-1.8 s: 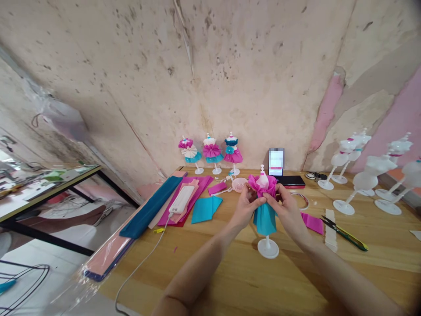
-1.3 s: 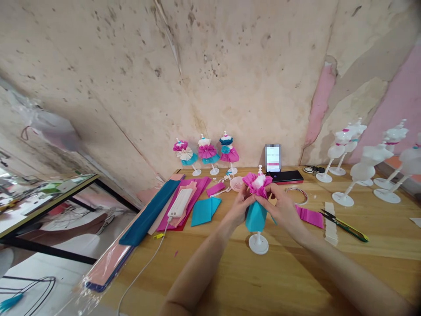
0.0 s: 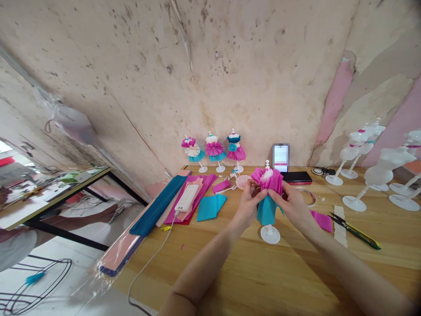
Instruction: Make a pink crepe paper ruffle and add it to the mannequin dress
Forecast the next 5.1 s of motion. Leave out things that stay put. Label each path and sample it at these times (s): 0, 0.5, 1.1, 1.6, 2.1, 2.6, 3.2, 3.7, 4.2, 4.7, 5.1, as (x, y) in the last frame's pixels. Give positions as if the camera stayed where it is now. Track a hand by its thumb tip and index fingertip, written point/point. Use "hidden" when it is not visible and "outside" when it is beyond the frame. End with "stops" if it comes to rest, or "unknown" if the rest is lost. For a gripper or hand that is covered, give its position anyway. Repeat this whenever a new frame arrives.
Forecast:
right hand: (270, 190)/(273, 193) (272, 193)/(276, 195) (273, 190)/(271, 192) (271, 193)/(271, 190) (270, 192)/(274, 193) (270, 199)/(268, 196) (272, 192)/(275, 192) (273, 194)/(273, 192) (270, 199)/(264, 189) (275, 192)/(268, 190) (278, 189)/(277, 185)

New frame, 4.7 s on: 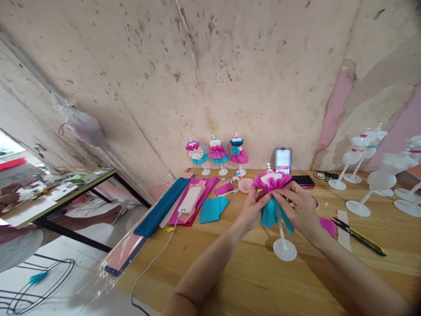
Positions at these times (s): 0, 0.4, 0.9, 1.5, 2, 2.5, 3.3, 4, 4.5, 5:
small white mannequin with pink ruffle top and long teal skirt: (273, 208) (268, 203) (269, 202) (263, 200) (272, 200) (272, 202) (271, 204) (273, 205) (277, 203) (271, 203)
left hand: (270, 195)/(267, 183) (264, 190)/(261, 183) (267, 192)/(263, 182) (270, 198)/(252, 183) (273, 196)/(265, 182) (272, 195)/(265, 181) (271, 199)/(260, 179) (280, 198)/(282, 194) (287, 200)/(290, 198) (271, 198)/(259, 178)
right hand: (277, 195)/(270, 193) (280, 191)/(279, 188) (270, 197)/(275, 186) (263, 205)/(265, 191) (273, 200)/(270, 188) (274, 199)/(270, 187) (274, 197)/(269, 188) (273, 198)/(268, 192) (272, 200)/(270, 197) (272, 196)/(269, 190)

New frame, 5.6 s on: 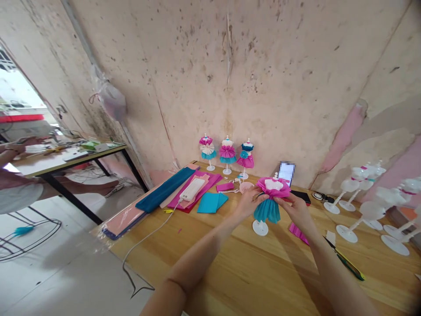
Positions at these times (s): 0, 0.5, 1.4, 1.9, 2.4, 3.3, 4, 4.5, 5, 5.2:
small white mannequin with pink ruffle top and long teal skirt: (269, 204) (269, 204) (270, 206) (272, 197) (274, 192) (271, 192) (270, 192) (274, 193) (278, 212) (273, 224)
left hand: (268, 195)/(269, 197) (266, 196)/(269, 196) (272, 200)/(273, 193) (278, 193)/(275, 188) (277, 193)/(275, 186) (265, 207)/(265, 201) (257, 198)/(257, 189) (270, 194)/(265, 182) (279, 193)/(281, 192) (277, 205)/(279, 203)
right hand: (277, 199)/(274, 193) (276, 199)/(273, 195) (276, 200)/(274, 197) (277, 196)/(275, 191) (270, 203)/(269, 205) (267, 210)/(266, 209) (281, 200)/(281, 195) (277, 195)/(281, 183) (286, 195)/(284, 201) (289, 194)/(286, 188)

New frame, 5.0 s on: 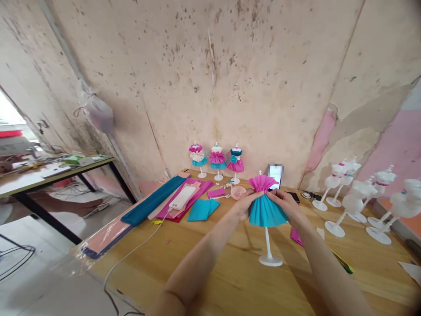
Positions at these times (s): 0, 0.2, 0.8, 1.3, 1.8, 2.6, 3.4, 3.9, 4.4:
small white mannequin with pink ruffle top and long teal skirt: (265, 212) (261, 224) (253, 227) (255, 212) (251, 209) (249, 217) (262, 235) (255, 250) (256, 256)
black and yellow scissors: (341, 262) (341, 262) (341, 262) (341, 262) (341, 262) (341, 262) (341, 262) (341, 262) (317, 235)
left hand: (264, 192)/(266, 191) (263, 204)/(266, 203) (254, 207)/(256, 201) (257, 213)/(258, 200) (250, 211)/(253, 193) (251, 220)/(249, 200) (278, 225)/(280, 204) (262, 220)/(265, 220) (263, 223)/(262, 233)
right hand: (270, 194)/(270, 200) (273, 193)/(271, 188) (269, 195)/(265, 188) (257, 208)/(254, 201) (252, 209)/(248, 197) (245, 226)/(246, 194) (260, 206)/(260, 200) (281, 196)/(277, 192) (323, 245)/(321, 244)

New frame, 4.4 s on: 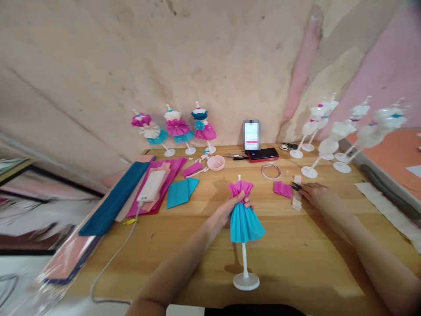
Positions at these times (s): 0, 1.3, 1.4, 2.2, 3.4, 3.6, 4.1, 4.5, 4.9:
small white mannequin with pink ruffle top and long teal skirt: (244, 224) (224, 234) (224, 236) (226, 236) (228, 229) (230, 230) (230, 232) stops
black and yellow scissors: (299, 188) (261, 200) (262, 200) (258, 202) (259, 197) (258, 198) (249, 201) (247, 201) (248, 205)
left hand: (247, 192)/(247, 201) (240, 222)/(239, 220) (238, 222)/(239, 220) (239, 217)/(242, 216) (241, 207)/(242, 208) (243, 208)/(245, 208) (245, 211)/(247, 208) stops
right hand: (303, 192)/(301, 190) (258, 205)/(257, 196) (259, 206)/(257, 198) (256, 208)/(257, 202) (258, 199)/(257, 187) (253, 198)/(258, 189) (247, 202)/(251, 188) (246, 202)/(252, 188) (243, 205)/(250, 189)

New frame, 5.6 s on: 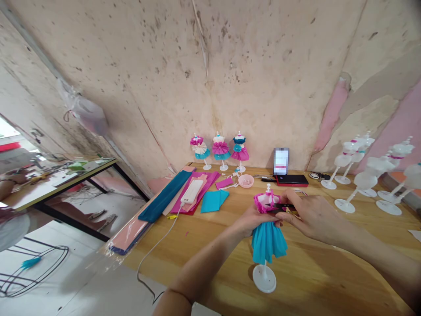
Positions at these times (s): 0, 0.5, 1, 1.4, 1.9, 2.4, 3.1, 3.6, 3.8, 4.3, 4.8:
small white mannequin with pink ruffle top and long teal skirt: (268, 237) (268, 232) (268, 229) (267, 229) (268, 229) (266, 225) (265, 225) (265, 225) (265, 225) (257, 225) (262, 225)
black and yellow scissors: (285, 208) (284, 207) (280, 205) (278, 205) (278, 204) (271, 204) (265, 204) (265, 204) (269, 205) (299, 193) (311, 231)
left hand: (281, 219)/(282, 214) (281, 211)/(280, 201) (278, 209)/(277, 196) (276, 208)/(275, 195) (276, 206)/(276, 195) (271, 203)/(271, 193) (270, 205)/(268, 195) (270, 204)/(269, 196) (269, 203)/(269, 195) (261, 200)/(267, 201) (260, 202)/(268, 202)
right hand: (280, 213)/(284, 203) (278, 212)/(284, 202) (273, 209)/(278, 200) (270, 208)/(275, 197) (271, 207)/(276, 200) (264, 207)/(269, 196) (260, 207)/(267, 195) (259, 206)/(267, 196) (260, 205)/(269, 200) (292, 196)/(294, 196) unknown

